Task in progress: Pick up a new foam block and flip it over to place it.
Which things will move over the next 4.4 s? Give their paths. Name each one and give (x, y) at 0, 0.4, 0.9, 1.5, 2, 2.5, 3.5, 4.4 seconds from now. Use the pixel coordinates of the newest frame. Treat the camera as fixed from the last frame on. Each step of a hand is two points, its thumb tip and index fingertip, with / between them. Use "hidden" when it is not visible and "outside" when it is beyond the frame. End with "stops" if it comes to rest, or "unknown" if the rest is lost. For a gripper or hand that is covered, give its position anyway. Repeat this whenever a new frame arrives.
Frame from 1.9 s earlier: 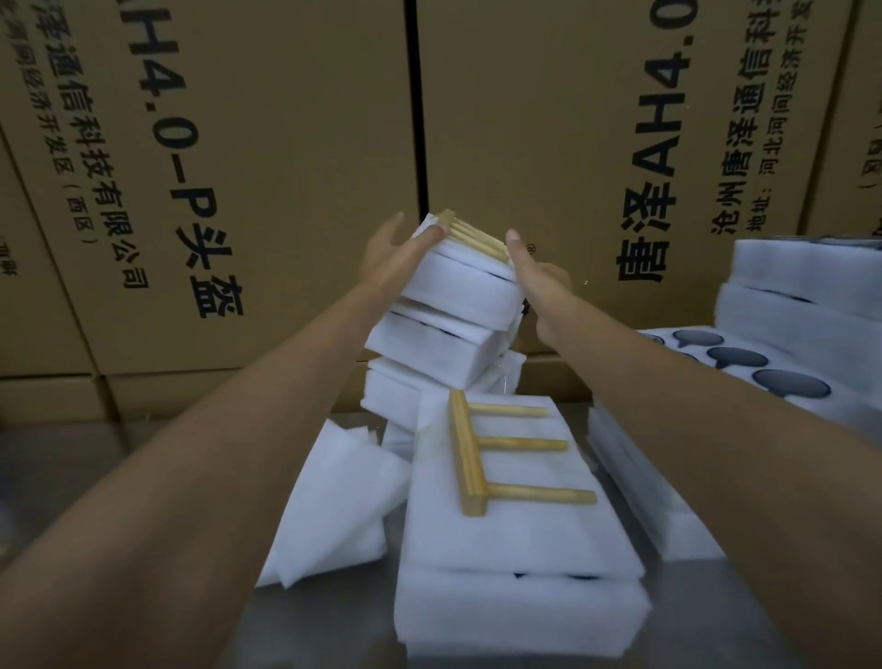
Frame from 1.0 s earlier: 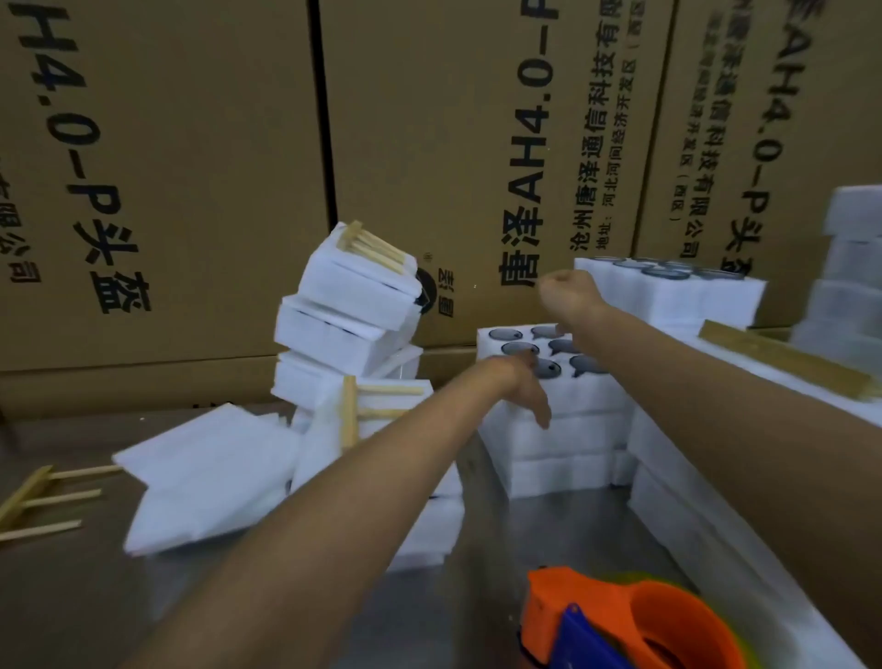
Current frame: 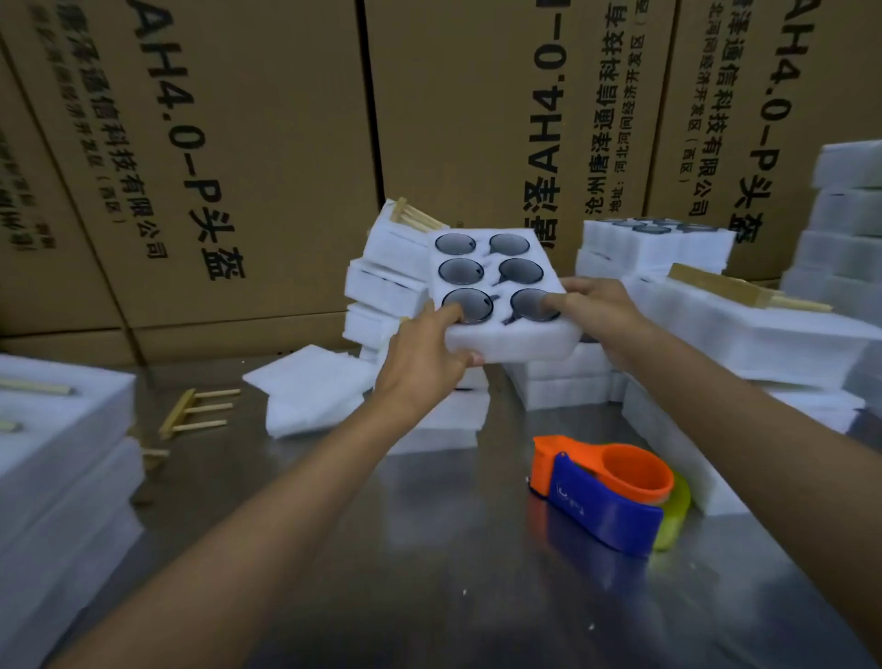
white foam block with six glass cups: (496, 290) (372, 372) (279, 551) (338, 554) (334, 559) (334, 559) (340, 634) (351, 621)
thin white foam sheet: (310, 375) (310, 375) (310, 375) (310, 375) (322, 380) (281, 395) (336, 533) (351, 529)
left hand: (483, 356)/(471, 331) (354, 407)/(304, 348) (223, 536)/(230, 508) (258, 496)/(261, 511) (331, 403)/(324, 385) (243, 432)/(250, 408) (276, 538)/(288, 503) (195, 452)/(190, 459)
right hand: (539, 303)/(536, 294) (443, 378)/(438, 346) (353, 531)/(339, 505) (425, 482)/(414, 503) (424, 480)/(409, 494) (433, 481)/(416, 495) (390, 499)/(387, 476) (425, 464)/(412, 468)

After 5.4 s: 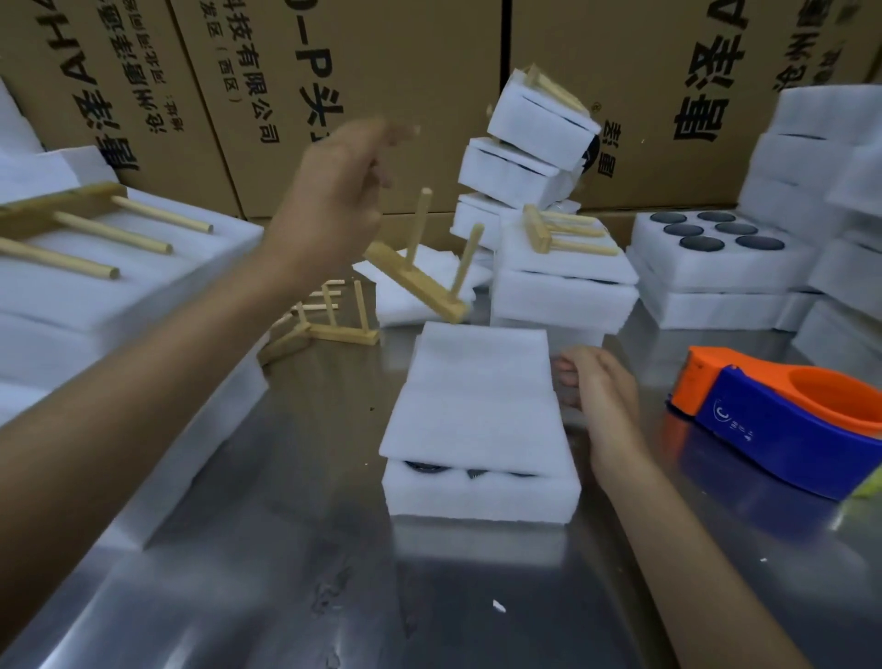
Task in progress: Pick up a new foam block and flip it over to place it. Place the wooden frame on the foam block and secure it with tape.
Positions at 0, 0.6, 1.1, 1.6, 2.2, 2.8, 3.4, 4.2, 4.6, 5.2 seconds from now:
white foam block with six glass cups: (480, 494) (480, 494) (480, 494) (480, 494) (475, 493) (502, 513) stops
three-peg wooden frame: (420, 269) (470, 351) (480, 369) (490, 377) (481, 380) (473, 374) stops
orange and blue tape dispenser: (781, 418) (781, 418) (781, 418) (781, 418) (781, 418) (781, 418) (774, 406) (740, 424) (745, 425) (737, 439)
left hand: (358, 177)/(405, 130) (526, 274)/(535, 245) (489, 322)/(485, 299) (460, 337)/(427, 321) (449, 348)/(415, 333) (440, 344)/(420, 332) (427, 336)/(410, 322) (628, 329)/(654, 347) (635, 336)/(675, 352) (649, 365)/(686, 373)
right hand: (565, 359)/(554, 360) (481, 393)/(468, 412) (502, 410)/(495, 440) (574, 340)/(558, 321) (515, 370)/(529, 331) (592, 351)/(607, 319) (727, 406)/(805, 426) (771, 437)/(752, 415) (778, 442)/(757, 415) (784, 458)/(743, 425)

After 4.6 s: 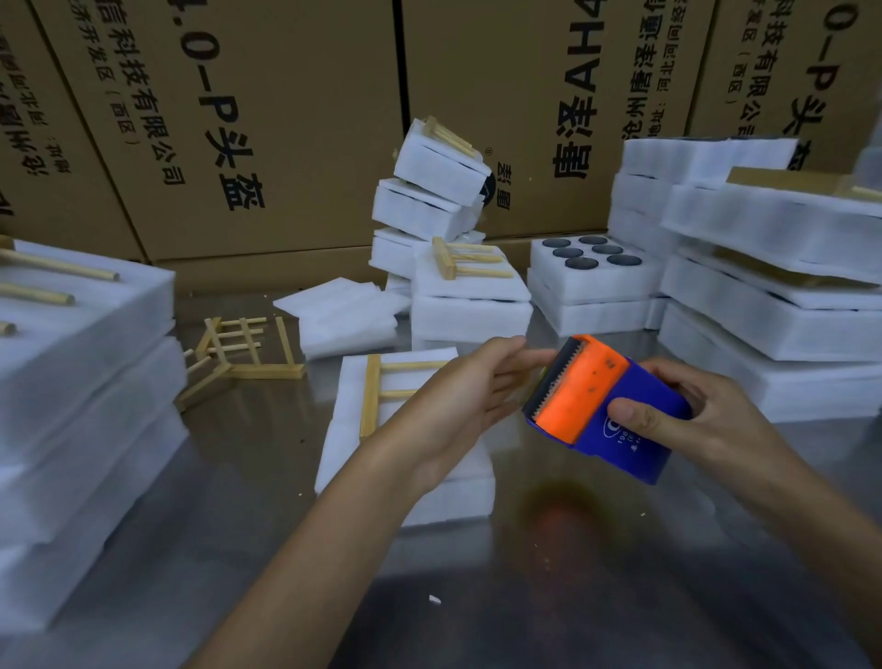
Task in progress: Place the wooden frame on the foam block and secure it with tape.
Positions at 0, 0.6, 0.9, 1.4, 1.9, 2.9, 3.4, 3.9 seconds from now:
orange and blue tape dispenser: (609, 406) (604, 417) (597, 412) (611, 418) (638, 420) (616, 360) (564, 367) (549, 383)
left hand: (519, 344)/(553, 353) (532, 366)/(558, 369) (522, 351)/(532, 357) (515, 333)/(511, 342) (381, 299)/(381, 303) (278, 302)/(272, 307) (265, 373)/(259, 380) (319, 437)/(330, 442)
right hand: (622, 413)/(612, 396) (620, 422)/(605, 405) (587, 403)/(596, 408) (596, 354)/(609, 413) (610, 371)/(600, 370) (638, 404)/(593, 316) (593, 392)/(545, 342) (577, 404)/(528, 360)

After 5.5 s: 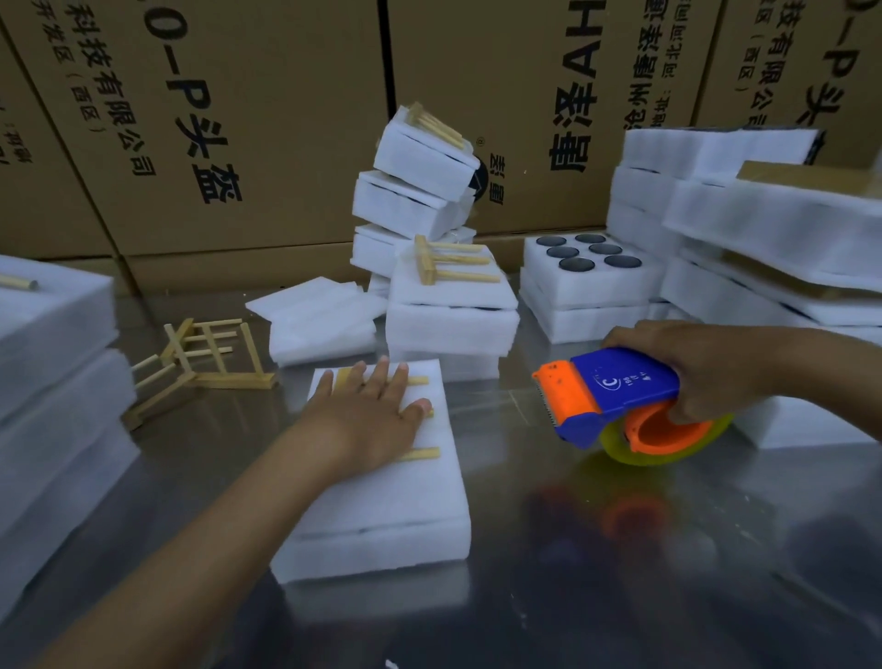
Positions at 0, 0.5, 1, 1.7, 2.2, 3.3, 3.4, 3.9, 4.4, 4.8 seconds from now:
thin white foam sheet: (386, 483) (386, 483) (386, 483) (386, 483) (386, 483) (386, 483) (386, 483) (386, 483) (386, 483) (371, 454)
three-peg wooden frame: (393, 407) (393, 407) (393, 407) (393, 407) (393, 407) (393, 407) (393, 407) (393, 407) (393, 407) (366, 418)
orange and blue tape dispenser: hidden (601, 411) (608, 410) (580, 423) (602, 375) (614, 423) stops
left hand: (421, 399)/(403, 361) (477, 440)/(477, 400) (507, 388)/(493, 408) (482, 403)/(495, 417) (493, 386)/(506, 397) (428, 352)/(465, 339) (412, 370)/(432, 355) (439, 414)/(427, 367) (349, 342)/(344, 297) (317, 405)/(342, 415)

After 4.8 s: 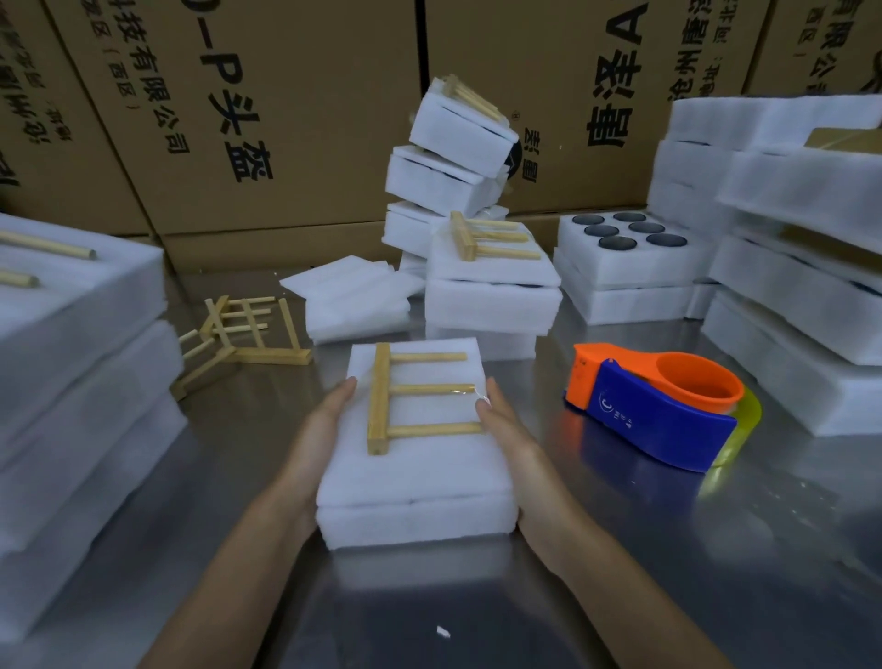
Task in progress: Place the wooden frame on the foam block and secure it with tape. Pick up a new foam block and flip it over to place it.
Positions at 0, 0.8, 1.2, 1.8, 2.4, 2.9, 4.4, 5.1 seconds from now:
white foam block with six glass cups: (416, 519) (419, 516) (304, 527) (167, 578) (186, 584) stops
thin white foam sheet: (416, 428) (423, 422) (336, 429) (216, 470) (223, 449) stops
three-peg wooden frame: (408, 393) (410, 385) (325, 397) (216, 425) (222, 421) stops
white foam block with six glass cups: (628, 247) (628, 247) (628, 247) (628, 247) (628, 247) (642, 239) (517, 187) (446, 461)
left hand: (360, 379)/(383, 390) (363, 385)/(348, 371) (284, 395)/(302, 396) (230, 393)/(205, 402) (376, 381)/(366, 332) (635, 275)/(622, 229) (485, 280)/(471, 233) (414, 554)/(411, 477)
right hand: (469, 396)/(482, 369) (487, 408)/(481, 388) (376, 427)/(396, 395) (256, 449)/(298, 411) (440, 395)/(426, 381) (674, 272)/(668, 240) (572, 271)/(570, 215) (496, 512)/(500, 486)

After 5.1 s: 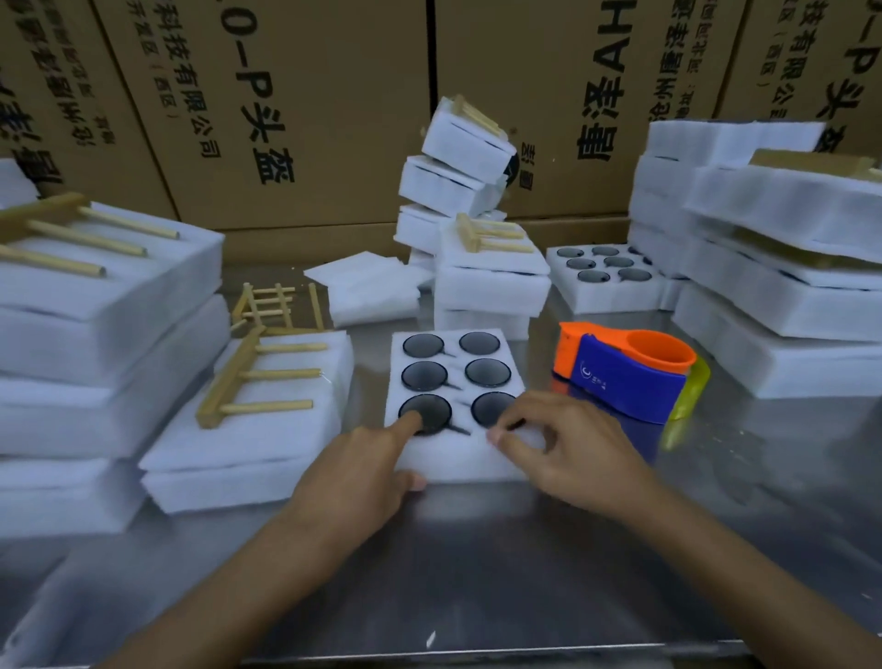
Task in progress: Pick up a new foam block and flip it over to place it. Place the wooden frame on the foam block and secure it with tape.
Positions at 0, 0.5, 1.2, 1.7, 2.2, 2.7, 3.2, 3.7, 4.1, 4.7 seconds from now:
orange and blue tape dispenser: (627, 371) (627, 371) (627, 371) (627, 371) (627, 371) (627, 371) (627, 371) (627, 371) (619, 362) (639, 338)
white foam block with six glass cups: (456, 400) (465, 455) stops
thin white foam sheet: (365, 273) (367, 270) (368, 193) (472, 376) (458, 376) (480, 405) stops
three-peg wooden frame: (287, 317) (287, 317) (287, 317) (287, 317) (287, 317) (321, 305) (431, 269) (463, 337) (490, 368) (490, 368)
left hand: (430, 472)/(427, 416) (388, 295)/(379, 271) (342, 230)/(342, 197) (418, 435)/(445, 384) (330, 281)/(334, 268) (312, 284)/(323, 288) (399, 320)/(442, 291) (496, 382)/(524, 368) (508, 323)/(523, 313) (567, 265)/(595, 285)
right hand: (495, 431)/(498, 419) (529, 357)/(510, 356) (530, 359)/(510, 361) (539, 363)/(520, 361) (508, 352)/(504, 343) (530, 336)/(503, 348) (537, 342)/(513, 354) (541, 352)/(527, 348) (594, 371)/(637, 373) (650, 373)/(652, 340)

